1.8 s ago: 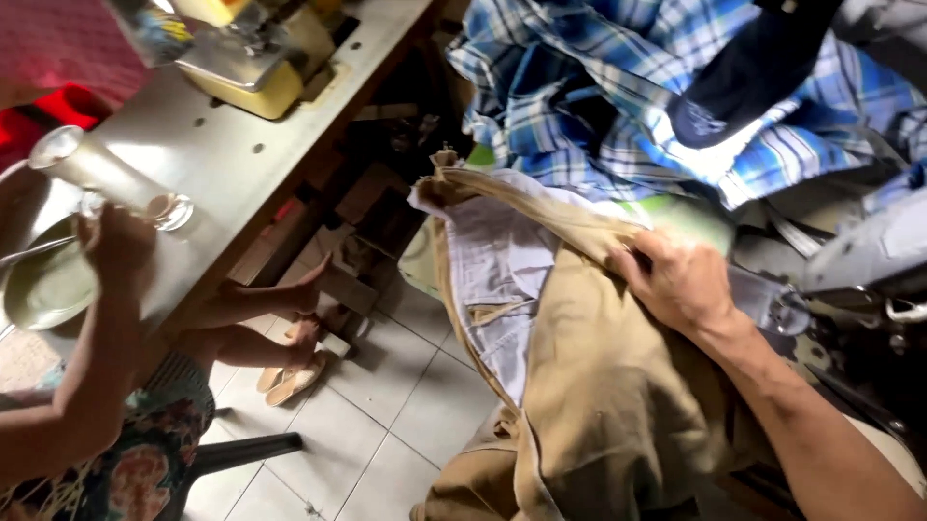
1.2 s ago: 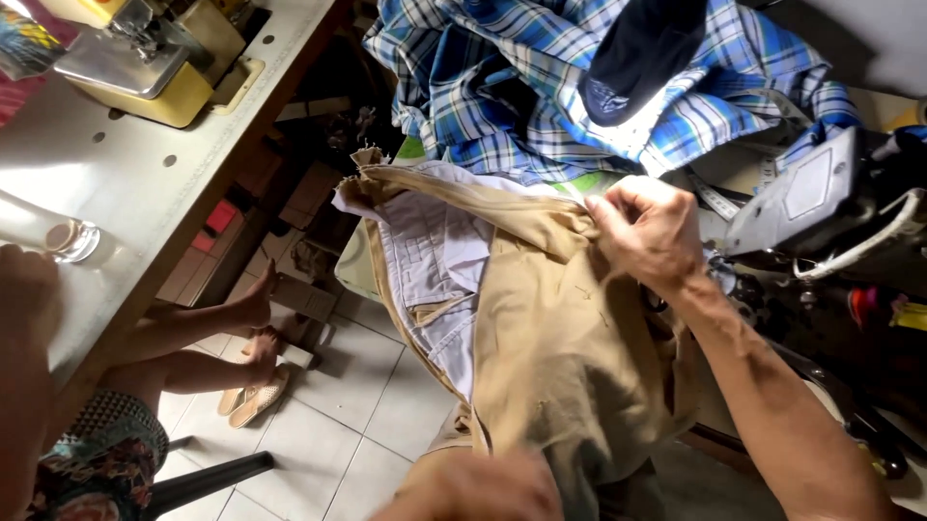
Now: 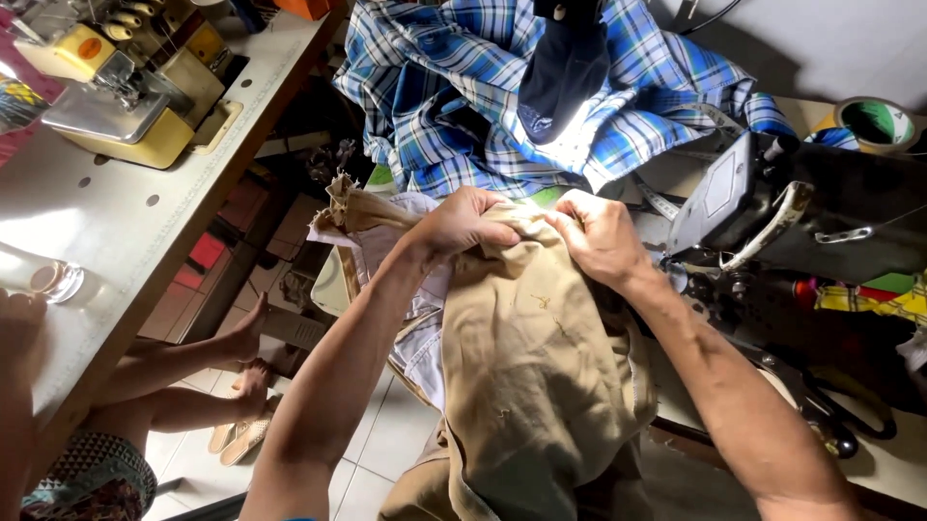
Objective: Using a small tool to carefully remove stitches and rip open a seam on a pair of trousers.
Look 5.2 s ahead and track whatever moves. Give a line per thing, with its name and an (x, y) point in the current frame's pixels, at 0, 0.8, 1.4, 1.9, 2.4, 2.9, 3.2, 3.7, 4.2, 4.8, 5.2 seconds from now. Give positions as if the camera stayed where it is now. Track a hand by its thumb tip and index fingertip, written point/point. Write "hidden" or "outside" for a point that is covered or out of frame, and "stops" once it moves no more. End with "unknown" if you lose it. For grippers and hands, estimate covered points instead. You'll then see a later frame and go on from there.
khaki trousers with white lining: (521, 336) (514, 343) (508, 346) (509, 345) (505, 347) (500, 349) (500, 355) (514, 353) (498, 359) (494, 366) (490, 370)
small black-handled thread snips: (553, 229) (535, 230) (533, 222) (532, 214) (541, 285) (541, 290) (532, 309) (541, 321) (544, 302) (548, 281) (551, 268)
left hand: (518, 246)/(516, 232) (522, 238)/(518, 227) (521, 242)/(517, 229) (517, 244)/(518, 233) (521, 235)/(529, 223) (511, 214)/(508, 231) (524, 221)/(526, 230) (508, 216)/(509, 225) (499, 210)/(499, 227) (496, 224)/(498, 237) (503, 227)/(503, 243)
right hand: (552, 213)/(556, 221) (539, 236)/(547, 244) (534, 231)/(538, 238) (528, 222)/(528, 228) (526, 221)/(518, 228) (530, 221)/(523, 228) (517, 237)/(518, 241) (531, 247)/(531, 262) (504, 234)/(507, 222) (525, 240)/(519, 232) (500, 249)/(498, 253)

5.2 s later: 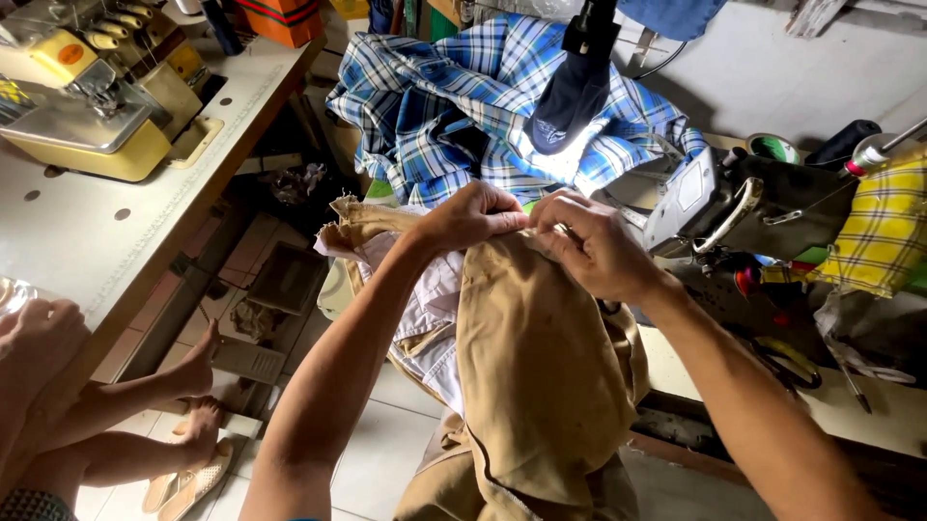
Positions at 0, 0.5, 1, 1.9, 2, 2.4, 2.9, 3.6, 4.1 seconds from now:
small black-handled thread snips: (579, 249) (605, 291) (574, 253) (580, 288) (588, 299) (596, 303) (606, 307) (592, 305) hidden
left hand: (520, 225)/(520, 239) (503, 206)/(502, 223) (515, 219)/(511, 234) (506, 222)/(512, 213) (503, 209)/(505, 207) (540, 214)/(542, 237) (535, 242)/(531, 240) (529, 236)/(533, 240) (528, 255)/(529, 280)
right hand: (535, 235)/(533, 239) (553, 232)/(548, 222) (536, 234)/(539, 238) (519, 243)/(530, 229) (534, 232)/(541, 226) (554, 239)/(555, 246) (558, 248)/(560, 240) (555, 238)/(560, 245) (530, 248)/(534, 249)

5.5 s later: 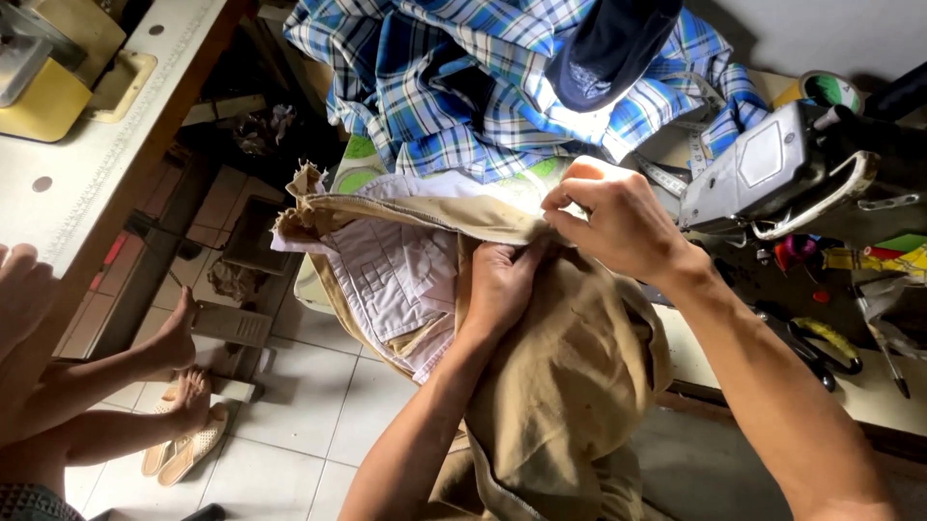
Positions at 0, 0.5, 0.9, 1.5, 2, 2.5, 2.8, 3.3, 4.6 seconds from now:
khaki trousers with white lining: (539, 355) (541, 360) (540, 361) (536, 360) (536, 357) (538, 359) (537, 356) (541, 361) (457, 318)
left hand: (552, 230)/(562, 246) (543, 239)/(548, 256) (538, 243)/(547, 257) (532, 247)/(541, 260) (548, 229)/(557, 246) (556, 231)/(563, 231) (560, 229)/(569, 236) (558, 230)/(566, 250) (560, 322)/(545, 292)
right hand: (547, 212)/(554, 210) (545, 229)/(557, 220) (536, 231)/(547, 236) (524, 230)/(531, 232) (542, 229)/(543, 215) (566, 215)/(571, 212) (560, 216)/(571, 214) (579, 210)/(595, 213) (587, 251)/(584, 244)

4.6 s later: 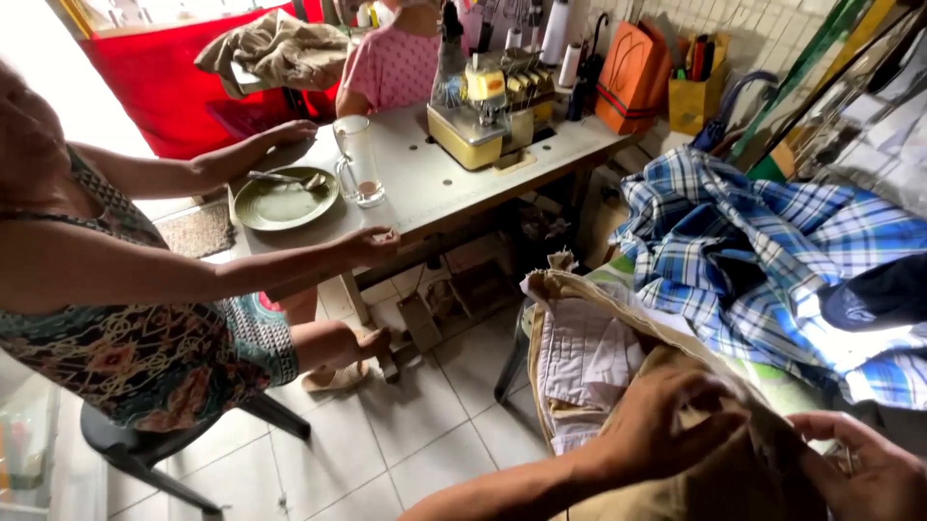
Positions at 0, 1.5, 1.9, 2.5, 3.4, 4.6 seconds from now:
khaki trousers with white lining: (645, 391) (584, 383) (593, 379) (658, 473) (687, 507) (676, 496)
left hand: (742, 421)/(739, 401) (744, 439)/(794, 440) (731, 439)/(810, 428) (771, 439)/(782, 428) (742, 436)/(754, 426) (750, 395)/(742, 411)

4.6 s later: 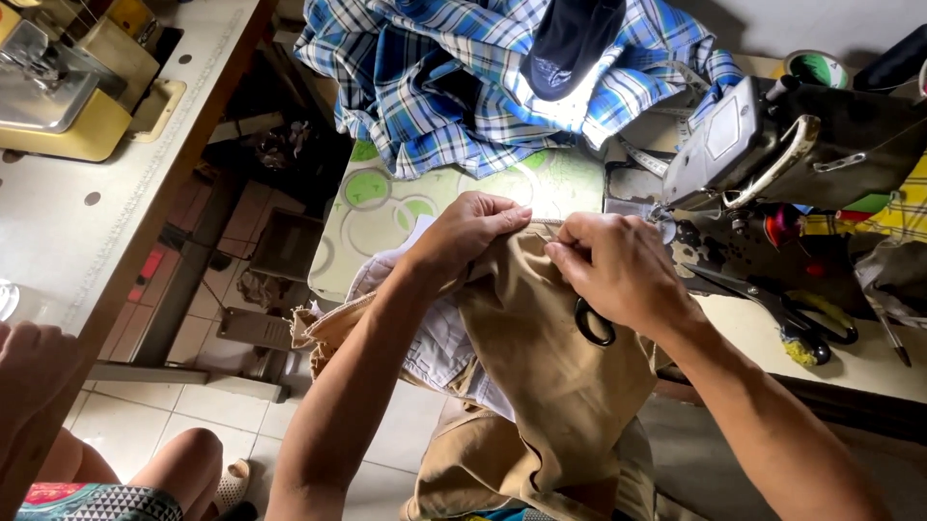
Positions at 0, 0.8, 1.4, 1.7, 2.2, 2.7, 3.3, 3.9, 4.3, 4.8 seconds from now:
small black-handled thread snips: (588, 307) (588, 308) (534, 240) (619, 291) (606, 314) (586, 305) (660, 296) (604, 297) (590, 283) (563, 241)
left hand: (527, 216)/(530, 235) (528, 214)/(530, 237) (530, 217)/(529, 241) (528, 221)/(527, 239) (535, 258)/(537, 244) (535, 262)/(539, 244) (518, 255)/(524, 240) (539, 236)/(546, 231) (541, 227)/(547, 233) (541, 228)/(547, 234)
right hand: (562, 248)/(563, 259) (558, 251)/(558, 262) (540, 234)/(540, 239) (588, 215)/(597, 215) (564, 277)/(563, 280) (546, 256)/(542, 267) (627, 216)/(622, 231) (571, 247)/(568, 257) stops

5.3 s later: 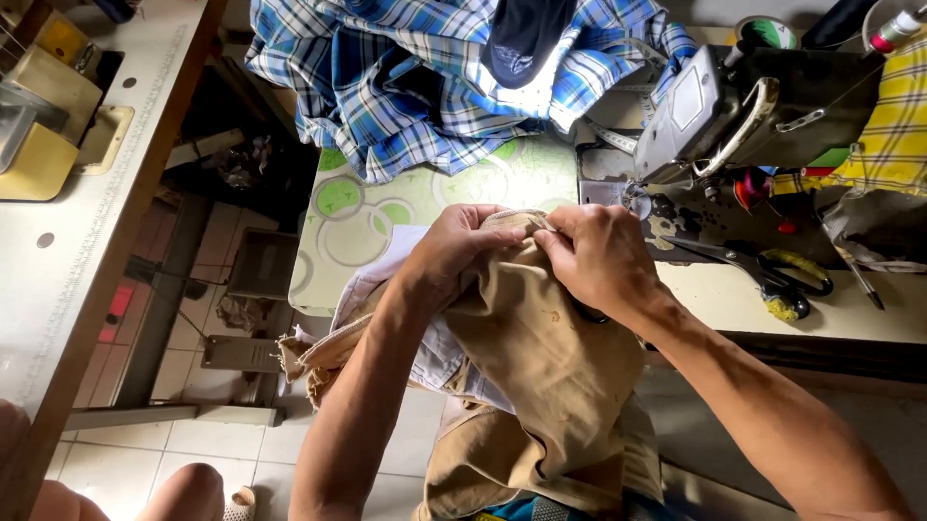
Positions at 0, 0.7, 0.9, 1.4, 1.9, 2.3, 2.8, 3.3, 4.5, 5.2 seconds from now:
khaki trousers with white lining: (521, 350) (521, 346) (521, 347) (521, 349) (520, 347) (521, 349) (520, 347) (522, 349) (543, 351) (538, 350)
small black-handled thread snips: (579, 294) (541, 236) (540, 237) (550, 225) (540, 237) (549, 225) (538, 241) (579, 299) (567, 247) (592, 247)
left hand: (532, 234)/(533, 228) (531, 241)/(530, 231) (531, 241)/(528, 231) (533, 243)/(529, 235) (532, 242)/(530, 233) (532, 248)/(528, 236) (531, 246)/(527, 234) (537, 247)/(534, 236) (557, 230)/(554, 248) (555, 224)/(550, 236)
right hand: (543, 237)/(543, 242) (555, 242)/(551, 249) (554, 242)/(547, 249) (550, 236)/(546, 239) (552, 244)/(545, 249) (549, 237)/(545, 241) (549, 246)/(540, 250) (543, 243)/(540, 247) (577, 253)/(566, 243) (576, 242)/(583, 243)

